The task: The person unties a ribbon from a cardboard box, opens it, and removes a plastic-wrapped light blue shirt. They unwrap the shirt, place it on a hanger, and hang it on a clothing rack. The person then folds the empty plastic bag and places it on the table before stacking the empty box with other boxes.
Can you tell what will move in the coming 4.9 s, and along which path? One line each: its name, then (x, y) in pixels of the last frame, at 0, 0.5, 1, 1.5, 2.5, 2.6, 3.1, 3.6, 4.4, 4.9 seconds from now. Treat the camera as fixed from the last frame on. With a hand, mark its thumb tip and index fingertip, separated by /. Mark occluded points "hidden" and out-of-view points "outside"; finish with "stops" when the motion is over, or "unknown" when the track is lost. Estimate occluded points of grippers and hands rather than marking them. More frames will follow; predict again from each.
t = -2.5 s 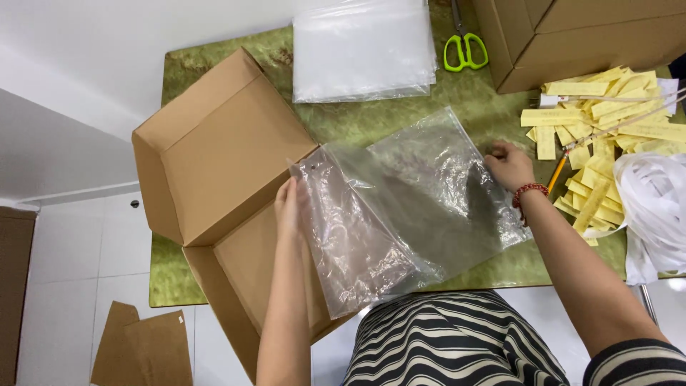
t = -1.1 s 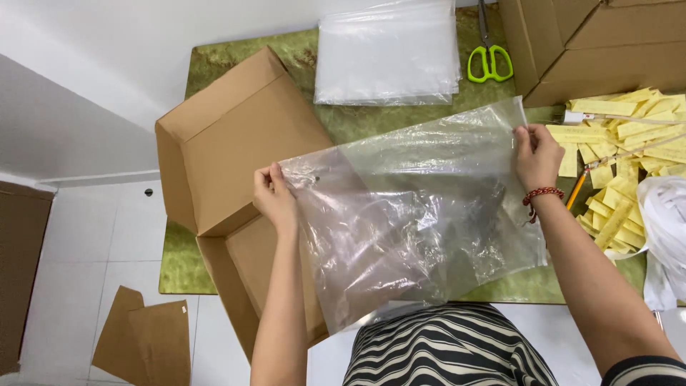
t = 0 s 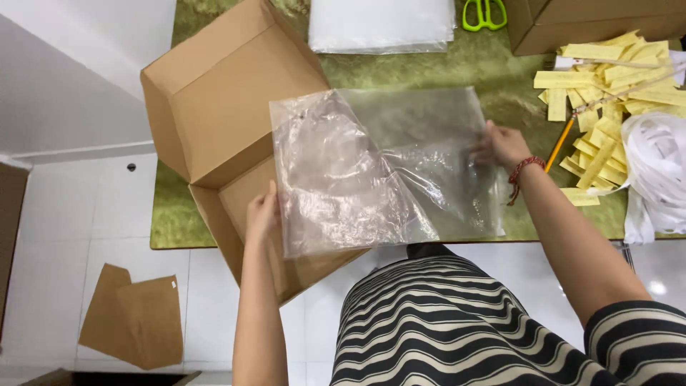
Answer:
clear plastic bag: (384, 169) (382, 177) (386, 183) (360, 187) (340, 189) (340, 190) (314, 190) (298, 180) (344, 193) (393, 207)
left hand: (279, 181)/(281, 196) (286, 204)/(289, 208) (398, 225)/(390, 212) (472, 240)/(479, 237) (433, 193)/(433, 197) (431, 191)/(430, 195) (384, 189)/(387, 195) (326, 198)/(330, 201) (351, 246)/(357, 243) (423, 246)/(427, 231)
right hand: (489, 119)/(486, 132) (487, 195)/(488, 193) (494, 217)/(501, 194) (484, 199)/(480, 185) (441, 186)/(437, 182) (438, 185)/(433, 180) (396, 182)/(394, 177) (380, 180)/(377, 173) (472, 114)/(472, 114) (475, 169)/(474, 160)

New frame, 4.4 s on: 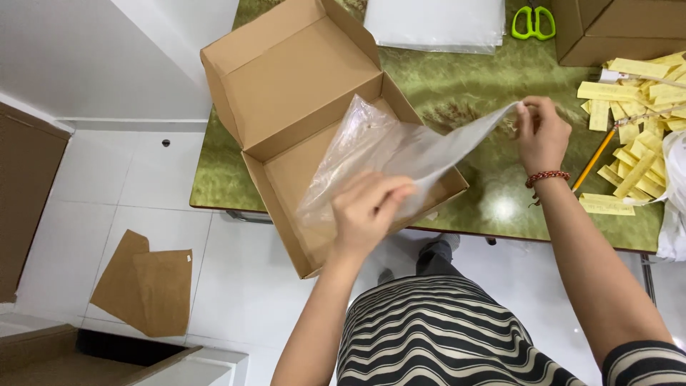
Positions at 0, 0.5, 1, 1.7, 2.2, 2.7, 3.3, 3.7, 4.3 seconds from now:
clear plastic bag: (391, 159) (428, 186) (474, 151) (508, 109) (409, 101) (397, 93) (414, 93) (451, 95) (425, 178)
left hand: (409, 186)/(413, 187) (458, 223)/(462, 211) (431, 96)/(428, 73) (468, 31)/(466, 41) (343, 45)/(345, 46) (332, 58)/(328, 67) (310, 52)/(309, 55) (309, 50)/(305, 31) (348, 173)/(353, 168)
right hand: (519, 104)/(519, 105) (515, 159)/(513, 152) (577, 97)/(566, 96) (594, 28)/(591, 20) (513, 98)/(519, 97) (468, 93)/(462, 98) (531, 72)/(519, 80) (597, 60)/(594, 34) (487, 148)/(493, 134)

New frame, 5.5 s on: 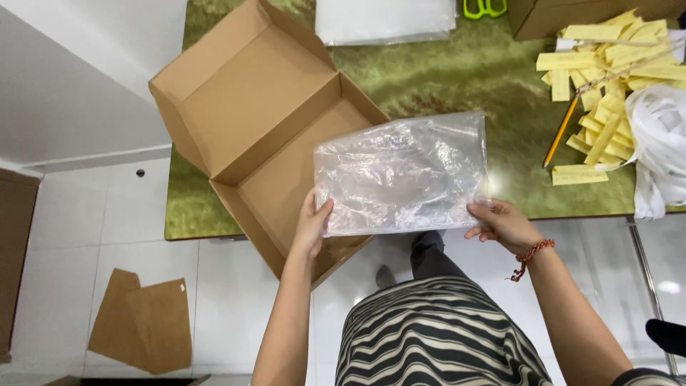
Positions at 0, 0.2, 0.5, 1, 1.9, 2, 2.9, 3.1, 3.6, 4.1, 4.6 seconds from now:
clear plastic bag: (402, 177) (414, 153) (433, 88) outside outside stops
brown cardboard box with hinged lid: (279, 139) (279, 139) (279, 139) (279, 139) (285, 128) (282, 129) (289, 142) (292, 135) (293, 132) (293, 109) (293, 83)
left hand: (330, 199)/(319, 185) (334, 177)/(320, 157) (351, 124)/(337, 102) (337, 5)/outside (366, 73)/(353, 65) (367, 74)/(355, 65) (302, 153)/(295, 144) (265, 186)/(247, 177) (253, 244)/(250, 240) (251, 214)/(256, 216) (254, 206)/(249, 193)
right hand: (468, 208)/(466, 208) (482, 191)/(479, 187) (498, 138)/(495, 136) (461, 13)/(462, 16) (457, 27)/(458, 38) (444, 36)/(440, 46) (346, 21)/(343, 31) (288, 30)/(302, 31) (298, 23)/(304, 33) (331, 10)/(339, 28) (352, 2)/(374, 19)

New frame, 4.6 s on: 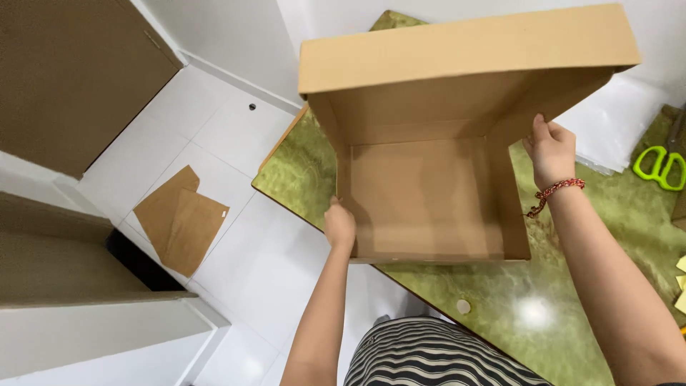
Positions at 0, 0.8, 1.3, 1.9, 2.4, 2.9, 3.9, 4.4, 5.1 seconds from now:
brown cardboard box with hinged lid: (434, 139) (467, 217) (440, 203) (465, 181) (531, 150) (549, 142) (537, 190) (496, 222) outside
left hand: (337, 215)/(338, 200) (339, 197)/(352, 193) (356, 220)/(347, 205) (302, 174)/(327, 154) (337, 125)/(349, 107) (365, 86)/(370, 75) (382, 163)/(380, 144) (400, 220)/(376, 213) (502, 127)/(495, 92)
right hand: (538, 115)/(549, 142) (606, 246)/(597, 212) (533, 297)/(520, 268) (560, 243)/(586, 202) (645, 187)/(657, 175) outside (657, 242)/(670, 219) (574, 287)/(573, 293) outside

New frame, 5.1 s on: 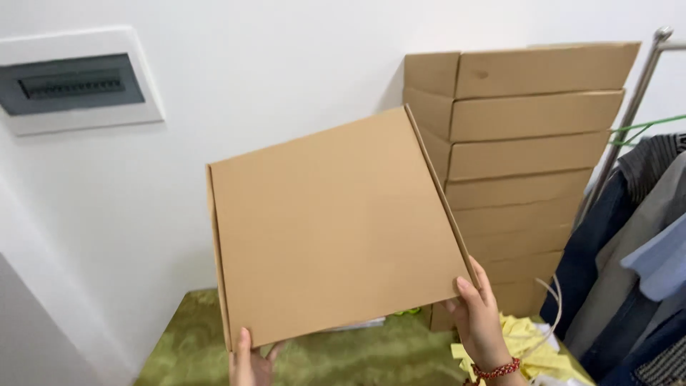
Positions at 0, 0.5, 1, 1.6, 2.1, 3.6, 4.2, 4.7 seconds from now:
brown cardboard box with hinged lid: (338, 231) (531, 72) (610, 38) (601, 22) (557, 22) hidden hidden hidden
left hand: (242, 332)/(237, 314) (444, 146)/(386, 104) (526, 88)/(513, 35) (537, 72)/(547, 36) (490, 96)/(489, 60) outside/(384, 371) outside outside
right hand: (459, 280)/(462, 257) (685, 118)/(666, 106) (683, 91)/outside (649, 72)/outside (586, 84)/(606, 51) (417, 369)/(423, 349) outside outside

